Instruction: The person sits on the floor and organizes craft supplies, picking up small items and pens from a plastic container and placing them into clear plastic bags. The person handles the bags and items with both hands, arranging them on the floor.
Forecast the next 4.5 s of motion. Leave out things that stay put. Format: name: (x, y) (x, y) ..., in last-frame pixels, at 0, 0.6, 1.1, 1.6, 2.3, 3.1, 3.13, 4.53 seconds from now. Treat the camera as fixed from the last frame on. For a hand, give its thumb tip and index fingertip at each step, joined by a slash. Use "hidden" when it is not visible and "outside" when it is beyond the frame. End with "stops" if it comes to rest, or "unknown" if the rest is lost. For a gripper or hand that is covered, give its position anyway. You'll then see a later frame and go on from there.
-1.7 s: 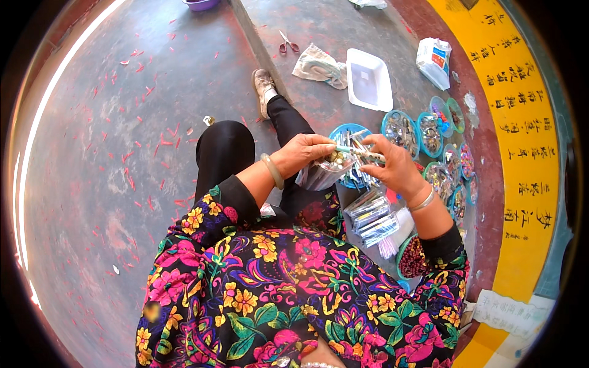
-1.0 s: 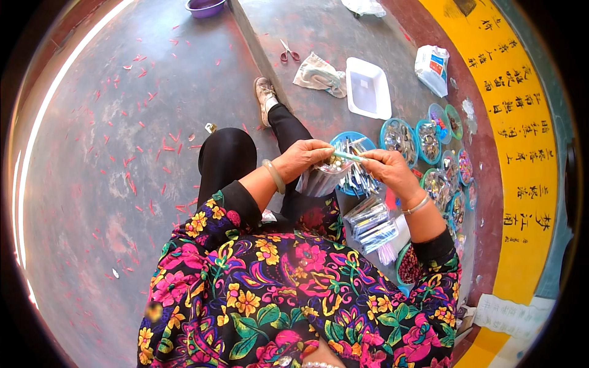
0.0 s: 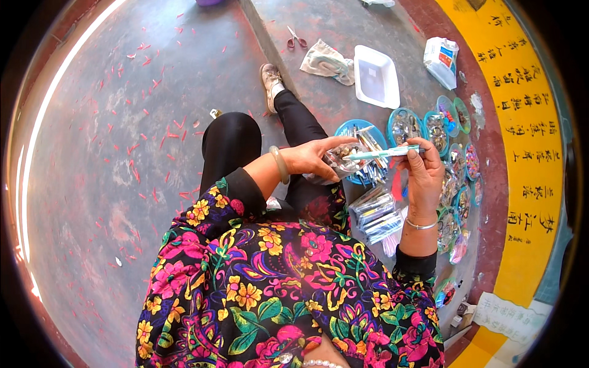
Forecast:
clear zip bag full of pens: (337, 164) (339, 164) (341, 161) (341, 162) (342, 158) (343, 152) (343, 152) (318, 165)
mint green pen: (379, 154) (362, 152) (352, 155) (354, 154) hidden hidden hidden hidden
left hand: (336, 182)/(356, 144) (337, 183)/(354, 145) (336, 182)/(350, 141) (338, 178)/(353, 142) (338, 178)/(354, 138) (338, 172)/(349, 135) (338, 172)/(350, 134) (339, 158)/(348, 140)
right hand: (411, 149)/(410, 140) (380, 147)/(378, 135) (357, 153)/(358, 142) (355, 157)/(355, 146) (349, 164)/(352, 153) (344, 166)/(344, 154) (345, 166)/(345, 153) (331, 178)/(331, 164)

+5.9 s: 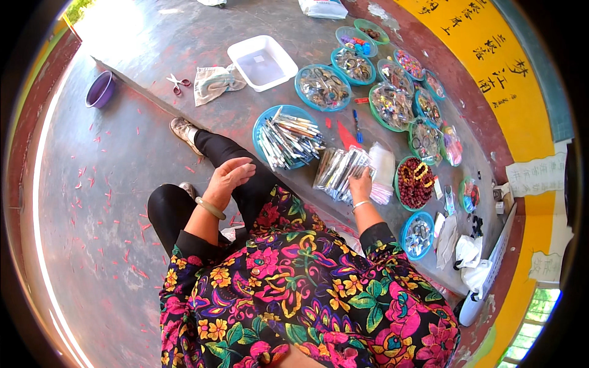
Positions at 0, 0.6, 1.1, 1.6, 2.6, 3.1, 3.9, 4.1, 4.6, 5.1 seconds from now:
clear zip bag with red seal line: hidden hidden (384, 169) (384, 162) (301, 160) (240, 173) (248, 168) (244, 166) (221, 157) (222, 153)
left hand: (245, 164)/(250, 161) (241, 166)/(246, 161) (241, 165)/(245, 162) (243, 166)/(246, 163) (243, 158)/(249, 148) (217, 162)/(227, 157) (216, 157)/(223, 155) (209, 156)/(211, 152) (225, 163)/(226, 159) (226, 161)/(230, 158)
right hand: (350, 175)/(368, 166) (386, 187)/(387, 186) (380, 182)/(380, 184) (395, 171)/(396, 173) (319, 146)/(304, 151) (273, 139)/(256, 147) (278, 160)/(273, 161) (273, 156)/(271, 157) (237, 163)/(242, 161) (233, 167)/(235, 163)

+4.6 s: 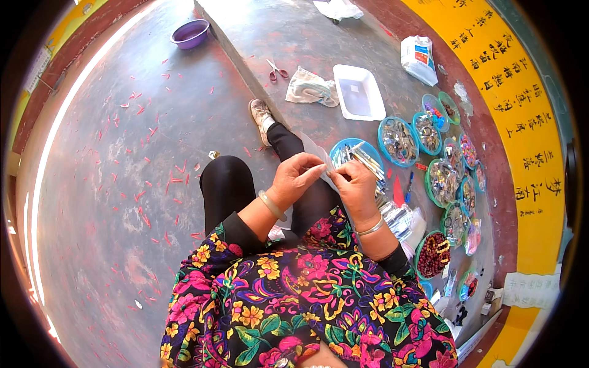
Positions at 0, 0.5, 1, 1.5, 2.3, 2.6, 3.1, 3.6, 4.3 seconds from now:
clear zip bag with red seal line: (319, 161) (320, 158) (325, 171) (322, 162) (318, 163) (319, 169) (323, 165) (314, 177) (318, 174)
left hand: (320, 167)/(321, 165) (320, 166)/(322, 165) (320, 166)/(322, 167) (323, 169)/(327, 169) (323, 174)/(328, 173) (322, 174)/(324, 174) (320, 180)/(323, 180) (319, 177)/(317, 162) (311, 180)/(316, 171)
right hand: (332, 173)/(337, 174) (327, 175)/(329, 172) (333, 175)/(333, 175) (332, 177)/(331, 176) (333, 175)/(332, 175) (341, 169)/(341, 169) (346, 168)/(345, 166) (326, 183)/(321, 174) (329, 181)/(327, 175)

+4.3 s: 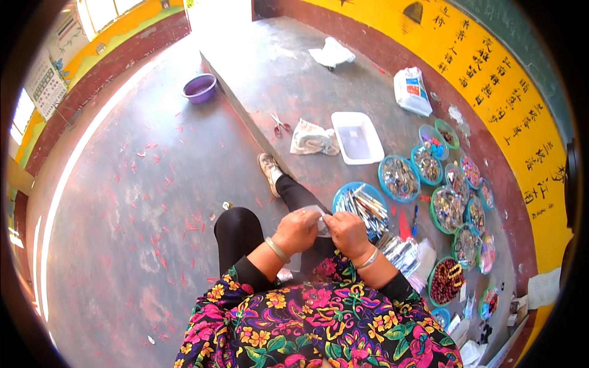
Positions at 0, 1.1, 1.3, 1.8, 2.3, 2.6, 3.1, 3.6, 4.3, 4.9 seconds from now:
clear zip bag with red seal line: (319, 219) (329, 185) (319, 184) (324, 174) (325, 176) (326, 179) (324, 181) (327, 185) (327, 186) (329, 190)
white pen with yellow print: hidden hidden hidden hidden hidden (359, 218) (366, 212) (375, 203) (348, 254) (357, 275)
left hand: (313, 224)/(317, 217) (307, 177)/(316, 174) (302, 175)/(308, 172) (309, 167)/(311, 166) (312, 170)/(313, 168) (312, 172)/(313, 169) (312, 173)/(311, 170) (314, 177)/(314, 175) (314, 178)/(316, 176) (316, 181)/(317, 178)
right hand: (330, 224)/(327, 219) (399, 213)/(396, 212) (390, 229)/(391, 227) (374, 220)/(376, 217) (350, 233)/(356, 232) (361, 231)/(363, 232) (387, 213)/(387, 211) (402, 202)/(402, 197) (358, 261)/(351, 256) (372, 293)/(362, 284)

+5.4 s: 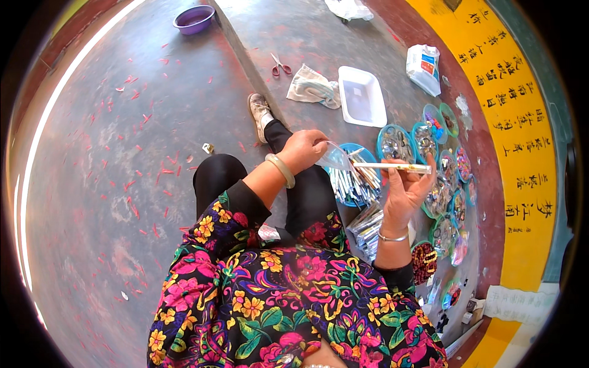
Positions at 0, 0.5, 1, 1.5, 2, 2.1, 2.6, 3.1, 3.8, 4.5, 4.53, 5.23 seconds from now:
clear zip bag with red seal line: (335, 157) (343, 166) (346, 168) (344, 164) (359, 159) (365, 155) (360, 136) (352, 125) (347, 124) (357, 153) (354, 152) (332, 136)
white pen with yellow print: (392, 167) (359, 152) (354, 151) (347, 153) (340, 154) (348, 151) (339, 139) (337, 136) (333, 144) (336, 148) (336, 148) hidden
left hand: (325, 144)/(324, 140) (336, 152)/(336, 155) (337, 151)/(338, 157) (339, 149)/(341, 155) (343, 145)/(347, 136) (343, 158)/(350, 139) (340, 166)/(349, 160) (334, 134)/(344, 121) (325, 120)/(333, 118) (334, 144)/(342, 138) (332, 144)/(340, 138) (316, 132)/(321, 126)
right hand: (390, 170)/(424, 154) (353, 155)/(357, 145) (365, 151)/(366, 143) (354, 156)/(359, 144) (373, 152)/(370, 153) (382, 146)/(379, 148) (388, 154)/(389, 137) (376, 150)/(376, 149) (376, 140)/(375, 134) (368, 178)/(364, 173) (369, 178)/(364, 173) (335, 171)/(338, 172)

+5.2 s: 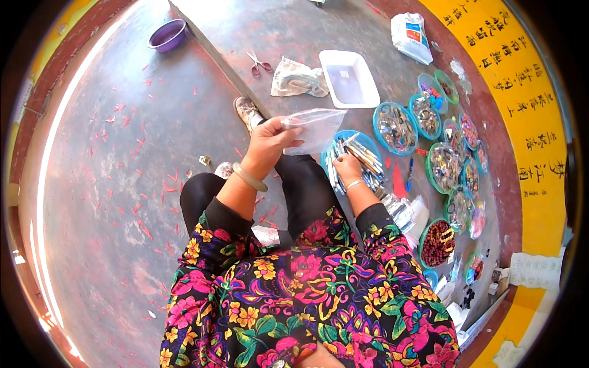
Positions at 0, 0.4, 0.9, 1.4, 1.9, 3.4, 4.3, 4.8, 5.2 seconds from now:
clear zip bag with red seal line: (313, 131) (322, 139) (337, 160) (349, 179) (344, 179) (337, 175) (330, 150) (336, 154) (330, 147)
white pen with grey cap: hidden hidden (405, 157) (383, 157) (355, 158) (322, 164) (327, 168) hidden hidden
left hand: (295, 130)/(300, 123) (305, 137)/(311, 128) (319, 156)/(327, 148) (337, 177)/(344, 169) (337, 174)/(342, 166) (331, 166)/(335, 158) (311, 141)/(318, 136) (314, 143)/(322, 137) (313, 140)/(318, 134)
right hand: (334, 162)/(337, 162) (336, 161)/(342, 161) (408, 154)/(430, 138) (401, 155)/(418, 132) (365, 158)/(369, 142) (353, 163)/(367, 141) (359, 156)/(360, 156) (361, 160)/(358, 162) (345, 188)/(348, 193)

